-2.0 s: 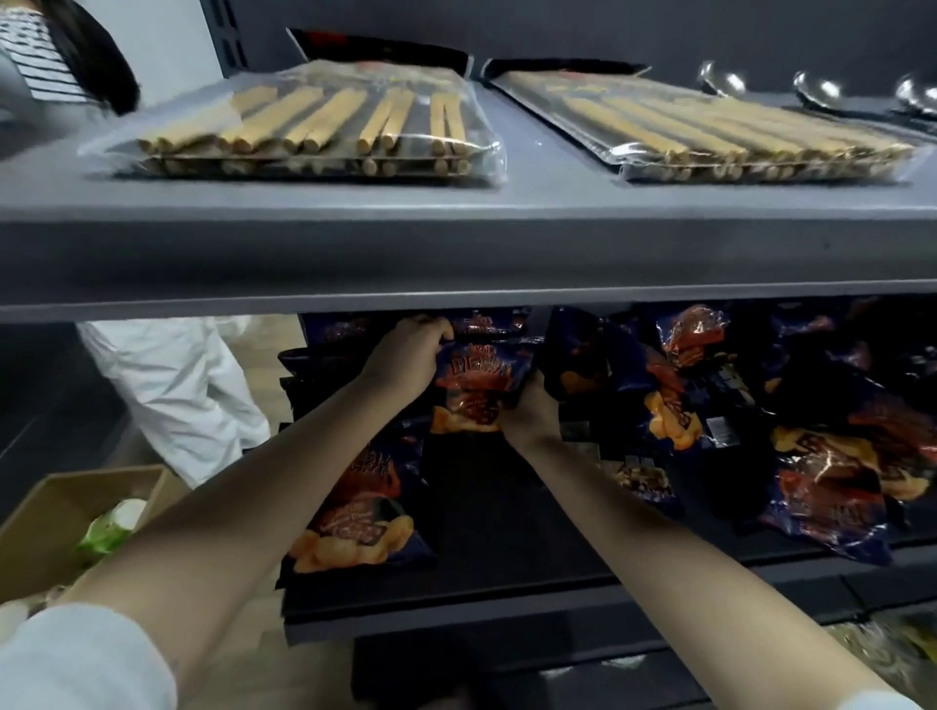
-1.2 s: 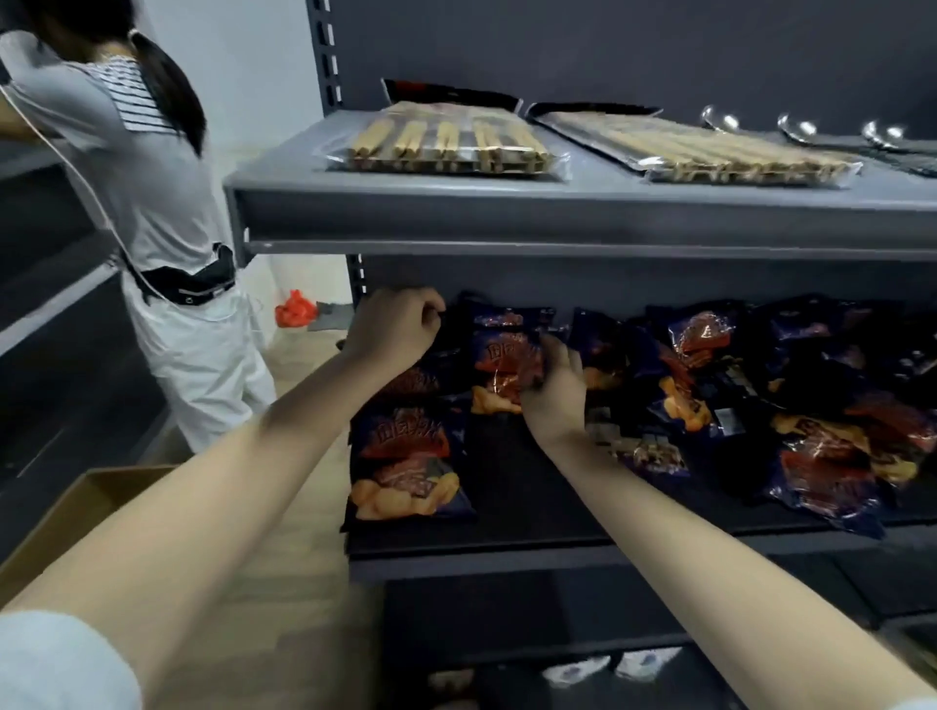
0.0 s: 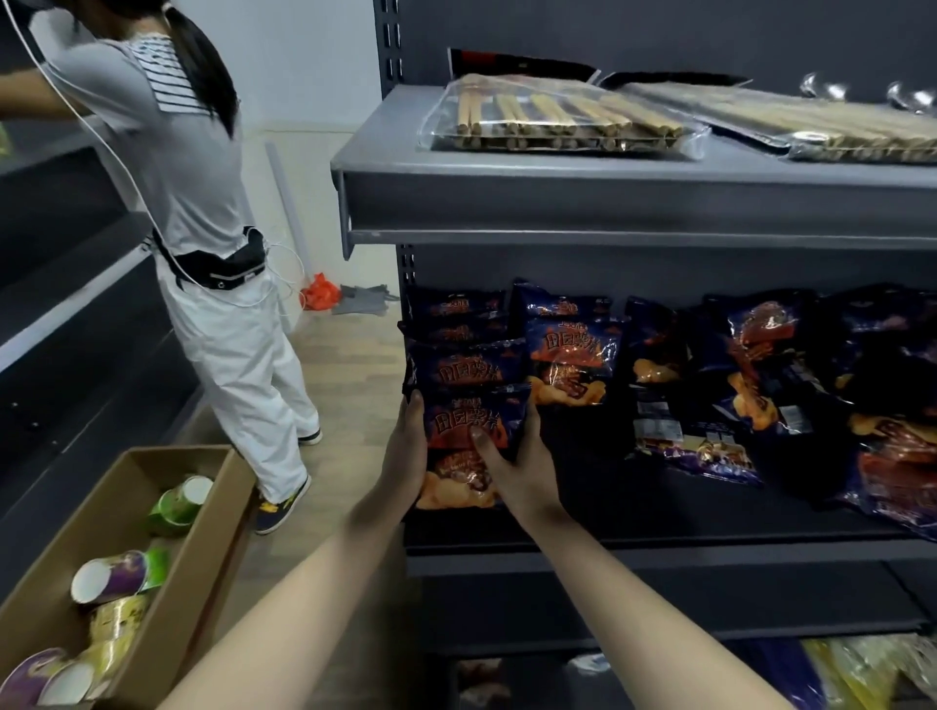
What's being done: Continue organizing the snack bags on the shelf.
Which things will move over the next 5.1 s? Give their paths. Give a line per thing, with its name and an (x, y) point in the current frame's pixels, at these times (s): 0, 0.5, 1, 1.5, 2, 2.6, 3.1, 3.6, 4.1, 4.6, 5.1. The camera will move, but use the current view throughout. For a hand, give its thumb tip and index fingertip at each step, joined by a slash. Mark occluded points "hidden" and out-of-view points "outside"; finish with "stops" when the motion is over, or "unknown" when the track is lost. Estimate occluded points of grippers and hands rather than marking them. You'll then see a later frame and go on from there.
dark blue chip bag: (744, 384) (744, 384) (744, 384) (744, 384) (744, 384) (725, 353) (760, 349) (668, 411) (626, 400) (596, 410) (581, 407)
left hand: (422, 380)/(434, 387) (416, 389)/(434, 392) (417, 392)/(432, 392) (410, 373)/(396, 352) (637, 314)/(604, 277) (738, 369)/(684, 341) (754, 364)/(729, 331) (658, 441)/(635, 413) (602, 431)/(582, 392) (593, 449)/(570, 396) (605, 456)/(577, 395)
right hand: (471, 428)/(519, 382) (470, 429)/(517, 384) (471, 428)/(514, 392) (497, 424)/(535, 385) (627, 354)/(624, 322) (743, 380)/(745, 340) (793, 364)/(773, 336) (691, 447)/(660, 415) (642, 423)/(633, 389) (617, 441)/(607, 429) (601, 441)/(629, 402)

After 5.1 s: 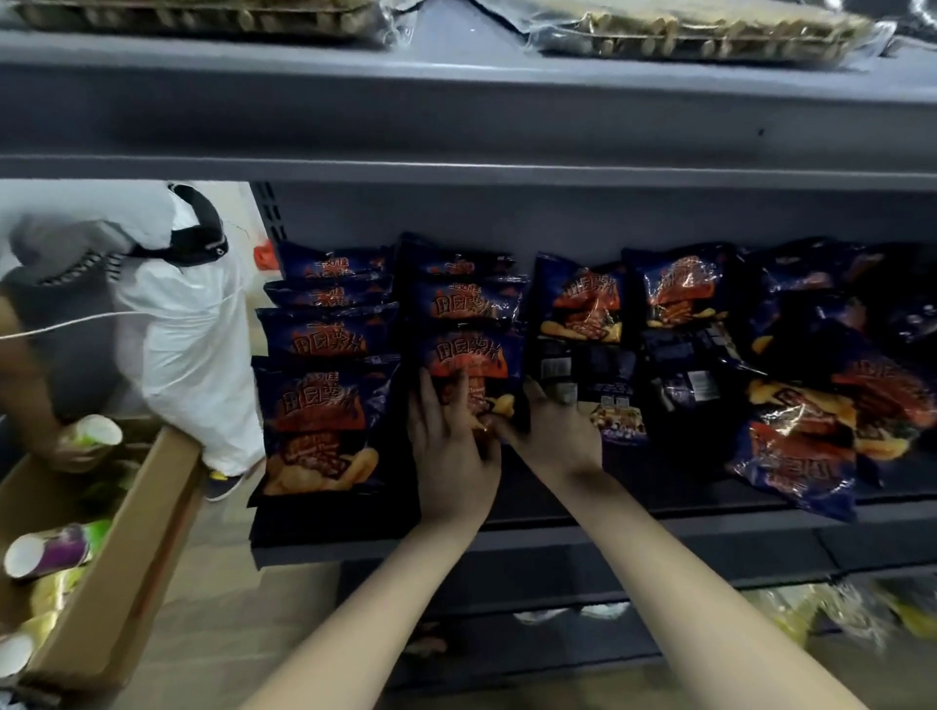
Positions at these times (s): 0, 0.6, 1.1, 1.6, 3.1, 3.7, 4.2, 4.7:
dark blue chip bag: (471, 378) (477, 368) (469, 361) (475, 351) stops
dark blue chip bag: (883, 398) (883, 398) (883, 398) (883, 398) (862, 382) (888, 283) (585, 292) (493, 408)
left hand: (491, 432)/(460, 366) (475, 433)/(450, 363) (485, 438)/(453, 372) (576, 422)/(589, 359) (826, 400)/(827, 327) (879, 316)/(834, 232) (558, 328)/(490, 276) (483, 458)/(427, 405)
right hand: (489, 414)/(527, 371) (523, 434)/(525, 401) (519, 426)/(523, 395) (616, 398)/(605, 365) (865, 408)/outside (884, 326)/outside (605, 312)/(668, 241) (512, 425)/(544, 343)

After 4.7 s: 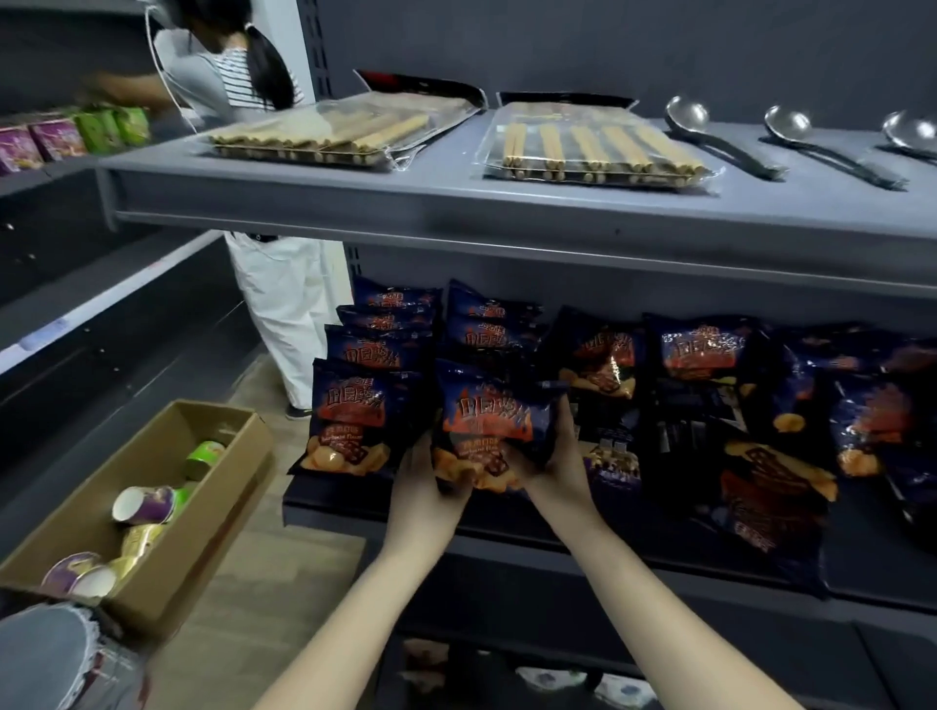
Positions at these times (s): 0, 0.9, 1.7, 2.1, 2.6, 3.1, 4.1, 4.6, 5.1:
dark blue chip bag: (492, 430) (476, 439) (480, 437) (483, 434) (492, 454) stops
dark blue chip bag: (606, 444) (606, 444) (606, 444) (606, 444) (606, 444) (606, 444) (623, 438) (680, 414) (666, 426)
dark blue chip bag: (773, 501) (773, 501) (773, 501) (773, 501) (773, 501) (771, 513) (804, 484) (822, 500) (822, 500)
left hand: (473, 470)/(436, 417) (466, 481)/(423, 411) (482, 494)/(443, 426) (516, 489)/(487, 422) (762, 516)/(754, 437) (830, 606)/(771, 484) (639, 479)/(623, 396) (675, 406)/(658, 358) (632, 341)/(661, 389)
right hand: (502, 446)/(539, 380) (479, 453)/(540, 409) (487, 455)/(550, 423) (528, 454)/(568, 411) (820, 462)/(861, 413) (813, 542)/(823, 486) (838, 476)/(856, 426) (755, 399)/(751, 360) (689, 404)/(680, 380)

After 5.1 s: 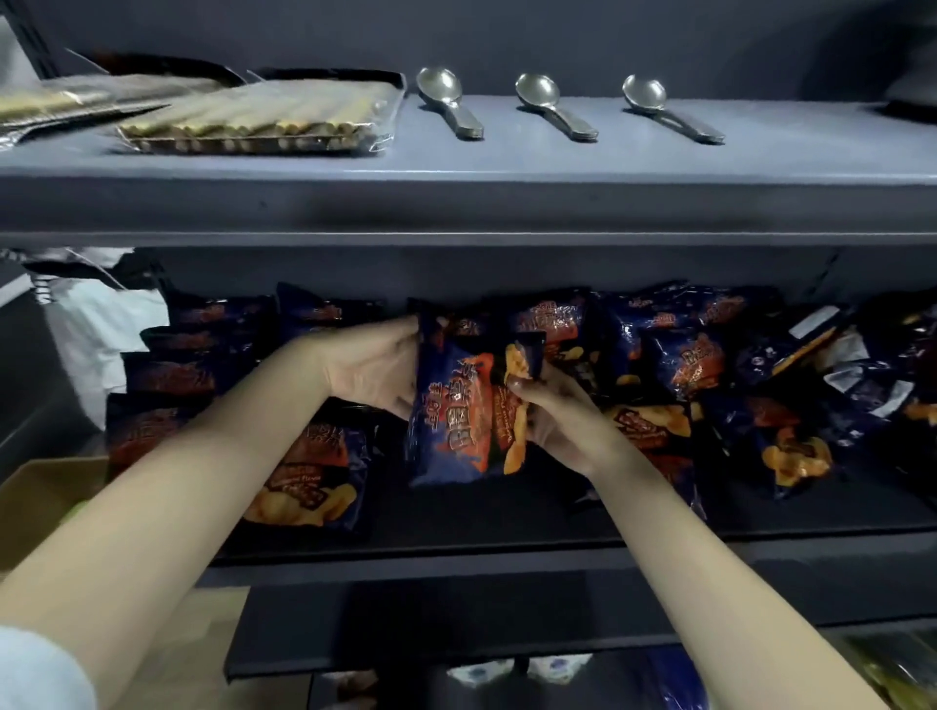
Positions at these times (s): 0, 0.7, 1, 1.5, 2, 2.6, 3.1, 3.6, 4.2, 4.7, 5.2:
dark blue chip bag: (471, 408) (474, 392) (494, 369) (440, 366) (443, 366) (448, 344) stops
dark blue chip bag: (653, 451) (653, 451) (653, 451) (653, 451) (653, 451) (653, 451) (641, 456) (637, 459) (552, 430) (466, 450) (485, 375)
left hand: (439, 325)/(474, 371) (448, 363)/(473, 326) (427, 373)/(439, 333) (479, 473)/(475, 447) (476, 477)/(475, 447) (569, 429)/(574, 400) (630, 473)/(615, 402) (632, 472)/(606, 407) (516, 483)/(493, 443) (433, 425)/(459, 382) (420, 369)/(432, 316)
right hand: (500, 382)/(495, 358) (482, 410)/(510, 346) (499, 383)/(528, 348) (454, 375)/(480, 361) (465, 385)/(509, 350) (594, 376)/(615, 340) (636, 492)/(676, 427) (641, 492)/(657, 430) (581, 471)/(613, 415) (485, 465)/(461, 380) (488, 380)/(510, 342)

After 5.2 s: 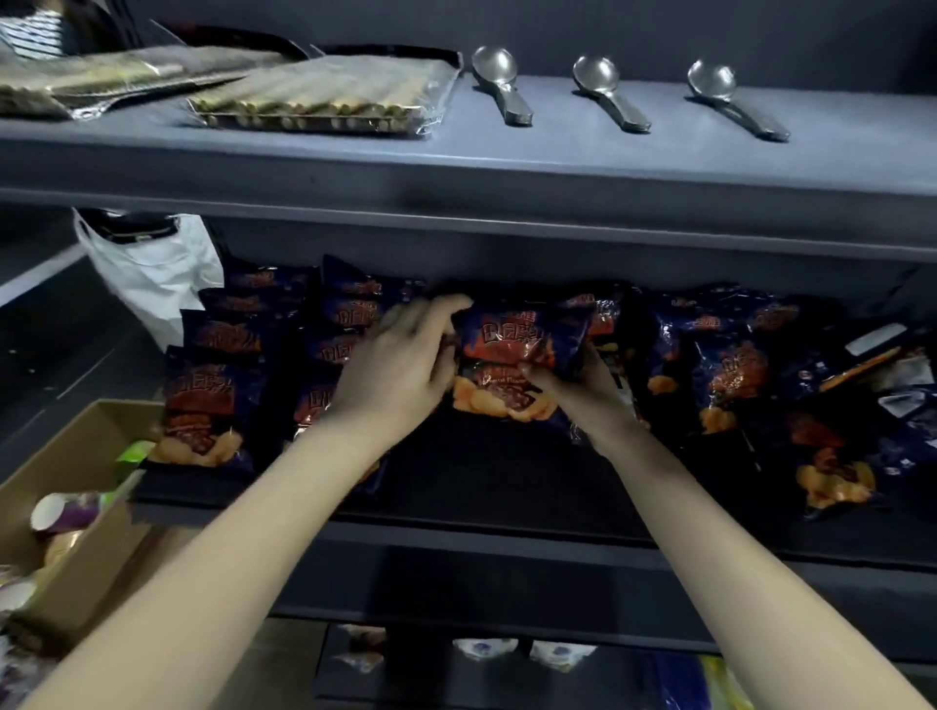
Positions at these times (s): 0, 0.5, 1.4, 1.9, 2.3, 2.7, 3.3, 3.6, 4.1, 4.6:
dark blue chip bag: (512, 363) (479, 375) (470, 377) (475, 367) stops
dark blue chip bag: (589, 391) (589, 391) (589, 391) (589, 391) (590, 397) (597, 412) (670, 445) (655, 440) (563, 450) (466, 453)
left hand: (448, 351)/(465, 301) (493, 491)/(491, 454) (481, 502)/(475, 485) (520, 501)/(531, 464) (583, 447)/(566, 396) (574, 452)/(567, 397) (635, 424)/(619, 408) (594, 398)/(619, 410) (556, 400)/(510, 327) (466, 430)/(446, 410)
right hand: (515, 368)/(542, 332) (494, 385)/(519, 371) (484, 412)/(526, 359) (589, 461)/(627, 419) (612, 443)/(638, 392) (630, 463)/(626, 408) (739, 392)/(743, 366) (675, 464)/(672, 427) (583, 460)/(570, 420) (500, 480)/(507, 424)

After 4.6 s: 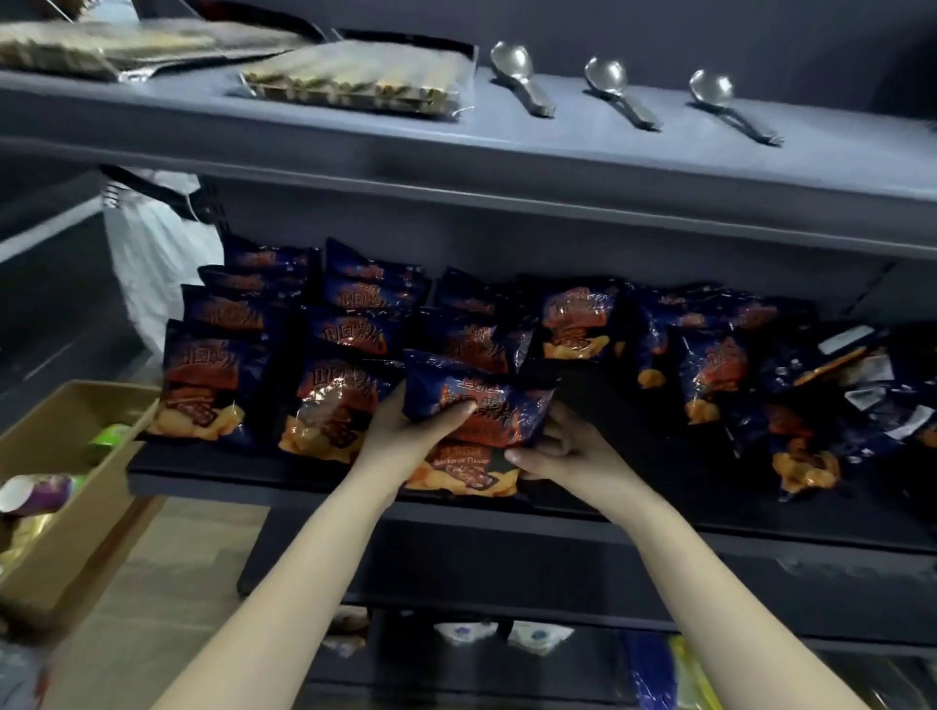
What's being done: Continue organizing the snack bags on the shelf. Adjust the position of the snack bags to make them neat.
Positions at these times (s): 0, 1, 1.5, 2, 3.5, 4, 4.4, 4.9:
dark blue chip bag: (471, 427) (465, 399) (458, 399) (475, 405) stops
dark blue chip bag: (794, 448) (794, 448) (794, 448) (794, 448) (780, 456) (671, 421) (598, 368) (577, 343)
left hand: (471, 405)/(454, 386) (403, 452)/(391, 397) (402, 427)/(390, 382) (500, 409)/(509, 361) (749, 516)/(768, 490) (623, 505)/(656, 464) (597, 486)/(586, 461) (601, 493)/(584, 463)
right hand: (503, 454)/(510, 402) (485, 411)/(514, 382) (487, 409)/(506, 387) (540, 397)/(566, 363) (840, 488)/(845, 456) (697, 437)/(694, 421) (626, 387)/(638, 373) (606, 367)/(619, 360)

